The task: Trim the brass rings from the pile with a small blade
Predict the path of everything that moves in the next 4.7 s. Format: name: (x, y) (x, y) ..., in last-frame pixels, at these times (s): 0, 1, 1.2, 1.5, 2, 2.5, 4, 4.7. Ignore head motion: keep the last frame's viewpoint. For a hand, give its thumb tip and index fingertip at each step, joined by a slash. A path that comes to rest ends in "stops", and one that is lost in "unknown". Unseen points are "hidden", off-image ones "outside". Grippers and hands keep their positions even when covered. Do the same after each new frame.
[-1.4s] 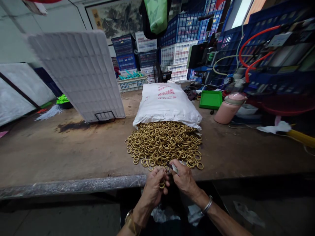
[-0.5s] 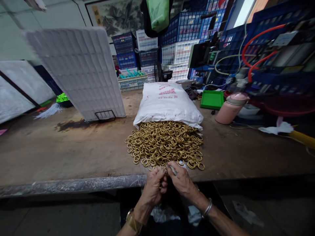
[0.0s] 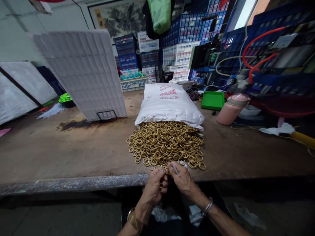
small knife with pale handle: (175, 169) (176, 168) (177, 165) (175, 165) (175, 167) (172, 171) (168, 176) (175, 170)
brass ring: (166, 170) (166, 171) (165, 171) (165, 174) (166, 174) (164, 174) (161, 176) (155, 197)
left hand: (166, 168)/(165, 173) (165, 170)/(163, 173) (164, 170)/(163, 168) (167, 173)/(168, 171) (164, 172)/(164, 172) (164, 173)/(166, 177) (162, 174)/(162, 180) (156, 194)/(155, 200)
right hand: (169, 166)/(169, 172) (169, 166)/(169, 172) (169, 165)/(168, 169) (167, 169)/(167, 171) (167, 168)/(169, 173) (165, 169)/(166, 174) (175, 182)/(166, 177) (176, 171)/(172, 169)

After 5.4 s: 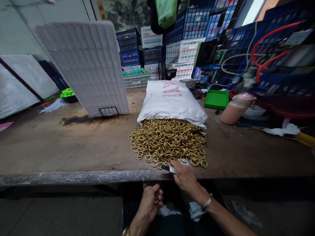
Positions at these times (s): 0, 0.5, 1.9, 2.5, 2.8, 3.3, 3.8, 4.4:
small knife with pale handle: (170, 168) (180, 162) (181, 159) (178, 161) (178, 160) (175, 165) stops
brass ring: hidden (175, 162) (170, 167) (170, 167) (168, 166) stops
left hand: (160, 183)/(158, 189) (174, 194)/(175, 199) (167, 170)/(174, 165) (168, 169)/(172, 167) (166, 165)/(168, 167) (168, 170)/(171, 172) (168, 171)/(170, 174) (170, 170)/(168, 174)
right hand: (176, 171)/(170, 168) (175, 161)/(176, 166) (172, 163)/(177, 167) (171, 163)/(176, 169) (171, 160)/(174, 167) (168, 163)/(170, 169) stops

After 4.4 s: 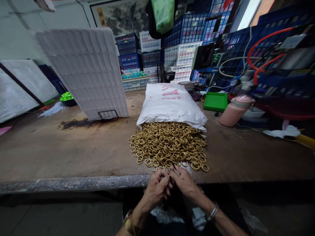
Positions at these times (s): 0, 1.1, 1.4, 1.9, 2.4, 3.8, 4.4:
small knife with pale handle: (176, 170) (169, 174) (170, 165) (168, 166) (173, 168) (174, 171) (176, 167)
brass ring: (167, 173) (171, 183) (159, 179) (159, 180) (154, 189) hidden hidden
left hand: (170, 175)/(169, 180) (169, 182)/(169, 188) (160, 177)/(163, 181) (158, 176)/(160, 174) (157, 175)/(158, 180) (160, 171)/(160, 173) (166, 176)/(170, 173)
right hand: (168, 169)/(171, 176) (175, 179)/(170, 177) (176, 170)/(170, 164) (174, 169)/(170, 166) (171, 168)/(171, 171) (168, 171)/(172, 178) (167, 170)/(172, 176)

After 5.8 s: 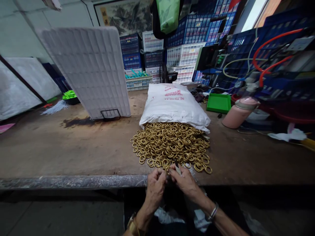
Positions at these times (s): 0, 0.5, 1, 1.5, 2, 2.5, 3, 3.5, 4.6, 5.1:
small knife with pale handle: (178, 169) (175, 170) (175, 168) (176, 169) (171, 176) (171, 178) (167, 166) (172, 161) (182, 165) (185, 174)
brass ring: (168, 172) (165, 173) (166, 172) (167, 172) (164, 174) (164, 177) (166, 196) (153, 187) hidden hidden
brass ring: hidden hidden hidden hidden hidden hidden hidden (168, 164) (173, 164) (178, 171)
left hand: (166, 171)/(167, 178) (167, 173)/(166, 179) (167, 174)/(168, 180) (167, 171)/(169, 178) (168, 174)/(168, 179) (167, 178)/(169, 184) (165, 190)/(169, 199) (155, 174)/(157, 180) (171, 162)/(172, 173) (177, 167)/(178, 176)
right hand: (169, 169)/(172, 176) (167, 169)/(167, 174) (167, 167)/(171, 175) (169, 165)/(172, 175) (178, 182)/(170, 180) (179, 182)/(171, 179) (172, 170)/(166, 160) (169, 161)/(169, 162) (175, 163)/(176, 167) (185, 177)/(181, 178)

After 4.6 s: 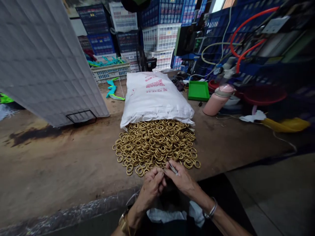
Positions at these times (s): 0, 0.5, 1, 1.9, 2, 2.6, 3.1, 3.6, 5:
small knife with pale handle: (173, 169) (177, 178) (173, 180) (168, 171) (172, 171) (172, 179) (176, 182) (176, 178) (175, 179)
brass ring: (163, 170) (170, 178) (169, 189) (153, 201) hidden hidden hidden hidden hidden
brass ring: hidden hidden hidden hidden (162, 177) (163, 185) (169, 186) (175, 200) hidden
left hand: (162, 170)/(164, 181) (170, 177)/(171, 185) (173, 193)/(172, 202) (154, 186)/(156, 187) (155, 183)/(155, 178) (166, 189)/(168, 195) (168, 188)/(169, 196) (175, 200)/(174, 206) (167, 181)/(166, 186)
right hand: (166, 169)/(167, 172) (177, 181)/(174, 183) (181, 185)/(173, 181) (169, 172)/(165, 172) (165, 172)/(166, 176) (164, 180)/(169, 187) (173, 184)/(173, 189) (182, 183)/(174, 179) (169, 179)/(171, 183)

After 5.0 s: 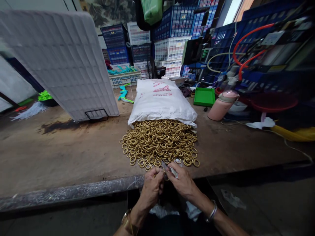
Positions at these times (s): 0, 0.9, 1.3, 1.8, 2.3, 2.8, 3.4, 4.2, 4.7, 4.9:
small knife with pale handle: (172, 170) (172, 173) (173, 173) (171, 179) (169, 179) (172, 157) (177, 160) (170, 166) (172, 168) (171, 169)
brass ring: (164, 173) (164, 182) (165, 180) (164, 178) (163, 182) (161, 186) (158, 187) hidden hidden hidden
brass ring: hidden hidden hidden hidden hidden hidden (172, 160) (161, 170) stops
left hand: (164, 170)/(164, 176) (161, 176)/(163, 180) (166, 178)/(167, 187) (162, 176)/(162, 184) (163, 182)/(163, 193) (161, 180)/(163, 181) (161, 178)/(162, 180) (160, 168)/(161, 174) (163, 169)/(163, 177) (162, 168)/(163, 179)
right hand: (167, 170)/(169, 175) (164, 174)/(164, 182) (166, 173)/(169, 184) (170, 180)/(168, 184) (175, 184)/(168, 182) (173, 158)/(173, 157) (174, 160)/(173, 163) (162, 166)/(164, 175) stops

